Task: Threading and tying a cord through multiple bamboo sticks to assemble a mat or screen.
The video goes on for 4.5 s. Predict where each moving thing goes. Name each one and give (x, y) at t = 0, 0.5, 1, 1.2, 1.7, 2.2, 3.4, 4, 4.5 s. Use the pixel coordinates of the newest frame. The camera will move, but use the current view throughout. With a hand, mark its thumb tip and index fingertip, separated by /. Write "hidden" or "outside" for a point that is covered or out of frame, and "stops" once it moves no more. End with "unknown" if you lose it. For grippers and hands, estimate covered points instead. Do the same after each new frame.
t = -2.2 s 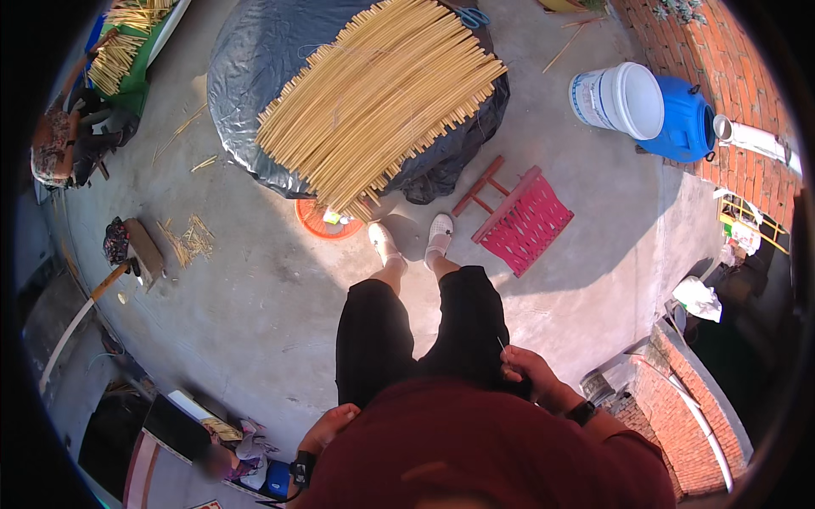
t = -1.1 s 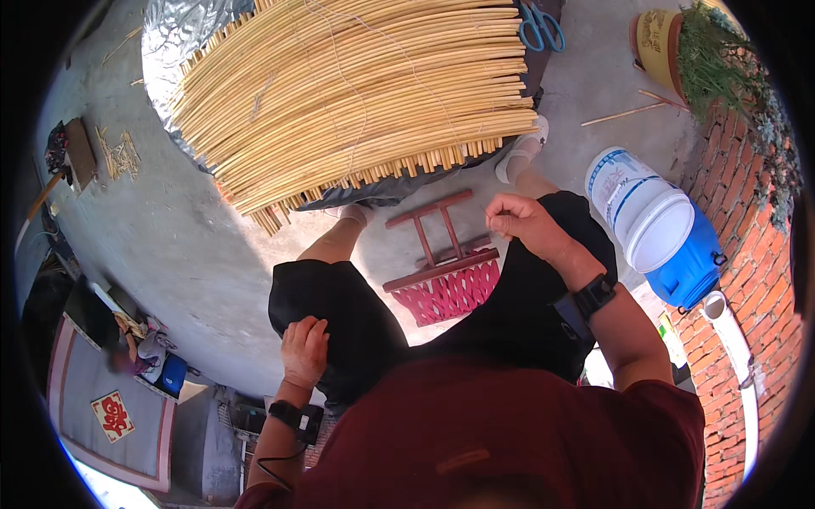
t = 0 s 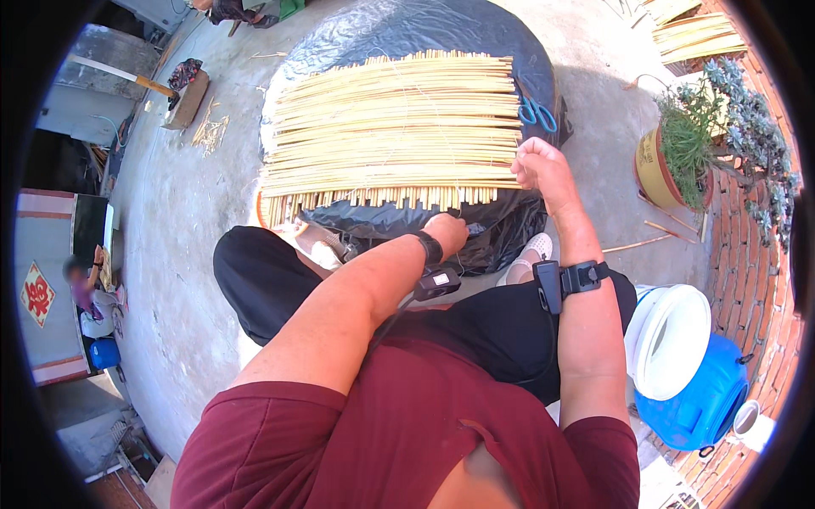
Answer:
white cord: (451, 159) (462, 264) (428, 260) (467, 231) (456, 225) (354, 325) (361, 307) (378, 301) (385, 285)
left hand: (449, 239)/(456, 231) (408, 258)/(408, 272) (263, 264)/(284, 255) (213, 280)/(228, 268) (196, 287)/(205, 260) outside (201, 500)/(221, 503) (233, 472)/(262, 481) (251, 480)/(275, 478)
right hand: (523, 148)/(520, 153) (433, 216)/(431, 221) (458, 201)/(463, 201) (459, 201)/(464, 200) (473, 215)/(476, 214) (404, 214)/(411, 211) (351, 354)/(356, 361) (369, 383)/(381, 387) (393, 331)/(394, 340)

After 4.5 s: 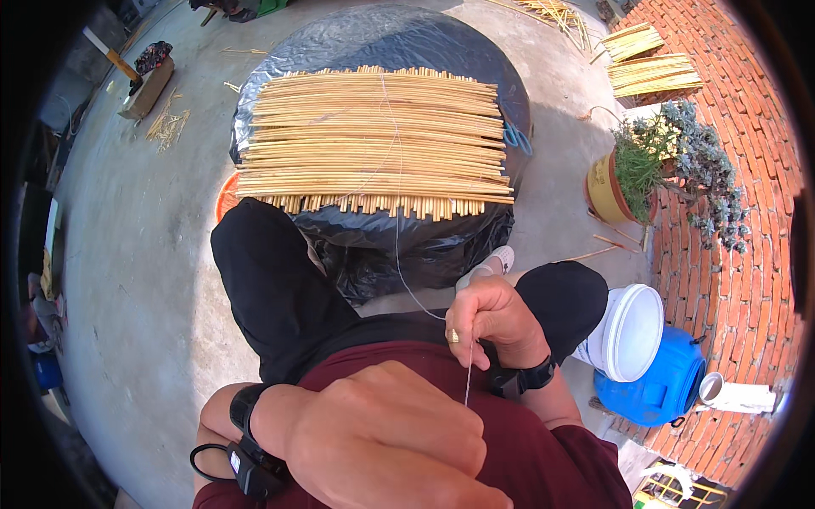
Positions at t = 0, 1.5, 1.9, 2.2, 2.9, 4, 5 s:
white cord: (409, 290) (394, 205) (393, 203) (390, 203) (389, 205) (385, 225) (383, 234)
metal sewing needle: hidden (433, 268) (432, 268) (429, 266) (427, 273) (435, 260) (430, 298)
left hand: (473, 507)/(485, 490) (419, 256)/(420, 263) (419, 255)/(419, 262) (417, 255)/(418, 262) (414, 260)/(416, 265) (422, 259)/(425, 266) (431, 264)/(434, 272)
right hand: (470, 322)/(463, 333) (440, 276)/(437, 270) (437, 279)/(435, 270) (435, 280)/(432, 271) (434, 282)/(431, 274) (441, 272)/(442, 266) (448, 258)/(449, 254)

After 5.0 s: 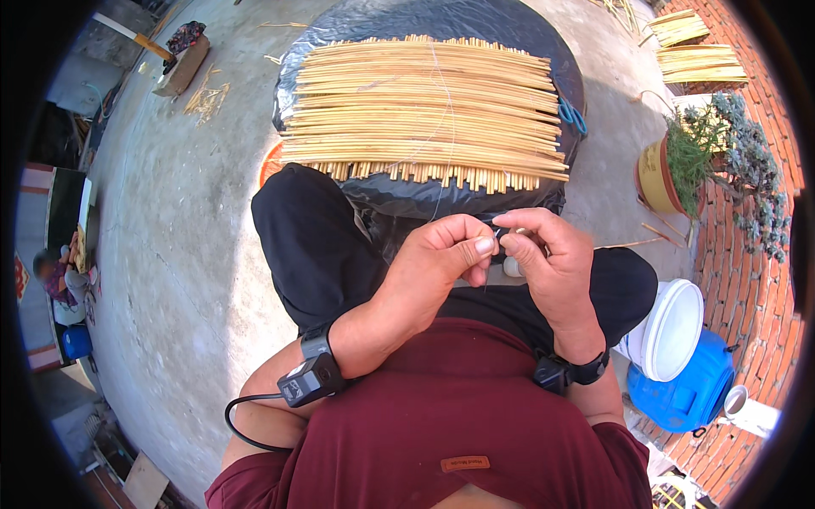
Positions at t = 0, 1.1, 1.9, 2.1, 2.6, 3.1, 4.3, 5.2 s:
white cord: (439, 201) (509, 227) (508, 220) (468, 234) (475, 278) (418, 234) (457, 238) (524, 170)
metal sewing needle: (488, 274) (632, 254) (663, 296) hidden hidden hidden hidden hidden
left hand: (491, 236)/(493, 246) (435, 191)/(437, 201) (316, 128)/(315, 130) (301, 152)/(299, 152) (354, 189)/(354, 194) (374, 234)/(372, 234) (450, 251)/(462, 247) (481, 120)/(486, 130)
right hand: (509, 232)/(510, 227) (623, 259)/(616, 246) (672, 299)/(666, 288) (666, 331)/(662, 321) (605, 242)/(616, 195) (443, 229)/(440, 245) (462, 228)/(465, 232) (572, 124)/(580, 120)

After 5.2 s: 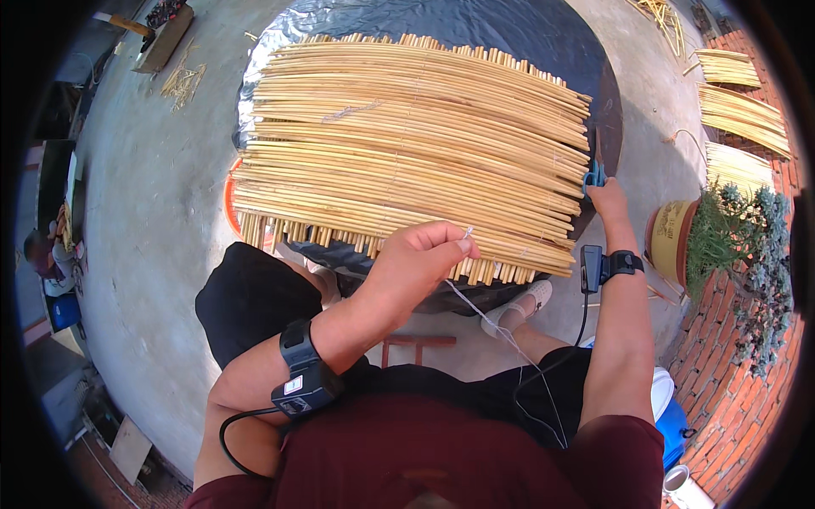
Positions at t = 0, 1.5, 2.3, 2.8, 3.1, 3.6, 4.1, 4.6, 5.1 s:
blue-handled scissors: (596, 171) (593, 252) (600, 165) stops
white cord: (503, 332) (471, 389) (470, 349) (425, 487) outside outside outside outside outside
left hand: (467, 237)/(472, 252) (484, 294)/(489, 304) (473, 274)/(483, 263) (377, 427)/(396, 384) (368, 485)/(364, 506) outside/(382, 500) (383, 500)/(395, 496) (384, 482)/(395, 479) (395, 479)/(392, 498)
right hand: (591, 182)/(602, 177) (585, 257)/(564, 265) (520, 246)/(492, 228) (453, 442)/(452, 441) (406, 487)/(413, 492) (387, 506)/outside (403, 508)/outside (414, 498)/(420, 502) (422, 489)/(422, 494)

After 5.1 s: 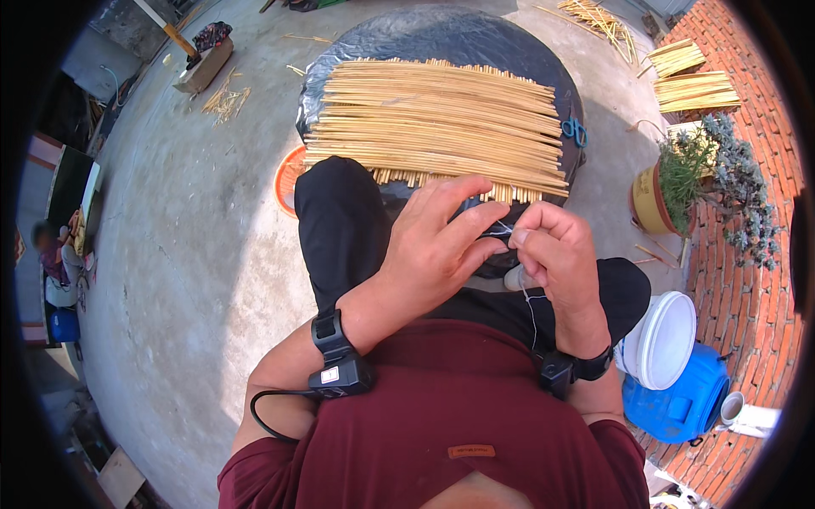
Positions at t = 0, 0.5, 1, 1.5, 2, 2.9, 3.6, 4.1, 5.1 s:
white cord: (525, 293) (531, 286) (482, 256) (504, 282) (479, 248) (461, 246) (478, 234) (487, 191) (482, 187)
left hand: (492, 238)/(501, 204) (479, 243)/(477, 239) (406, 218)/(405, 228) (461, 237)/(459, 242) (474, 250)/(470, 254) (453, 238)/(441, 229) (384, 189)/(399, 159) (414, 176)/(422, 174) (416, 174)/(417, 161)
right hand: (518, 231)/(519, 240) (503, 239)/(504, 246) (502, 263)/(501, 266) (481, 246)/(475, 245) (490, 239)/(494, 240) (469, 250)/(473, 251) (499, 243)/(500, 250) (541, 200)/(542, 199) (534, 193)/(537, 195)

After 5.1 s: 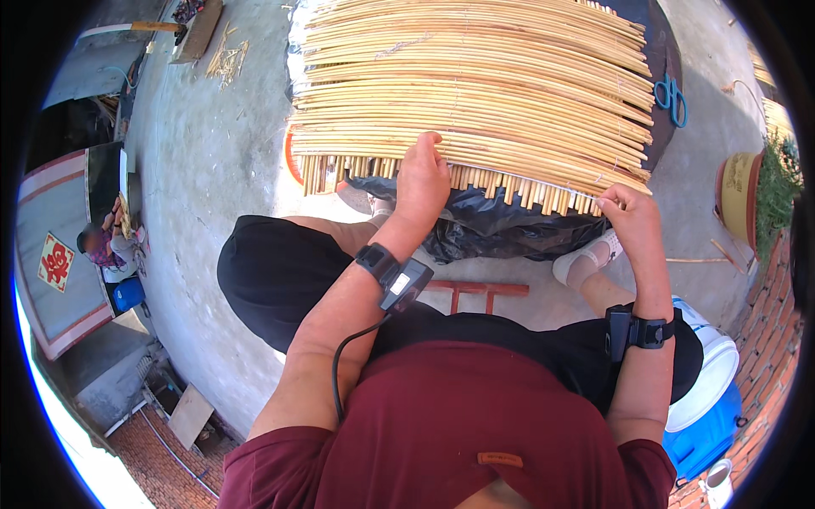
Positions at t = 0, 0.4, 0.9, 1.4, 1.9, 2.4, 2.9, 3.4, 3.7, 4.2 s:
white cord: (528, 181) (532, 185) (537, 185) (539, 190) (546, 181) (535, 178) (511, 225) (517, 244) (514, 250) (537, 201)
left hand: (436, 154)/(435, 137) (434, 156)/(433, 140) (439, 154)/(439, 139) (434, 154)/(434, 139) (435, 155)/(439, 136) (436, 158)/(438, 137) (509, 220)/(498, 189) (507, 243)/(501, 197) (503, 247)/(511, 210) (480, 193)/(479, 195)
right hand: (602, 199)/(607, 199) (601, 205)/(606, 207) (606, 208)/(611, 207) (609, 215)/(611, 216) (627, 198)/(629, 202) (621, 196)/(622, 198) (526, 227)/(529, 224) (525, 247)/(530, 247) (524, 247)/(531, 247) (571, 206)/(573, 205)

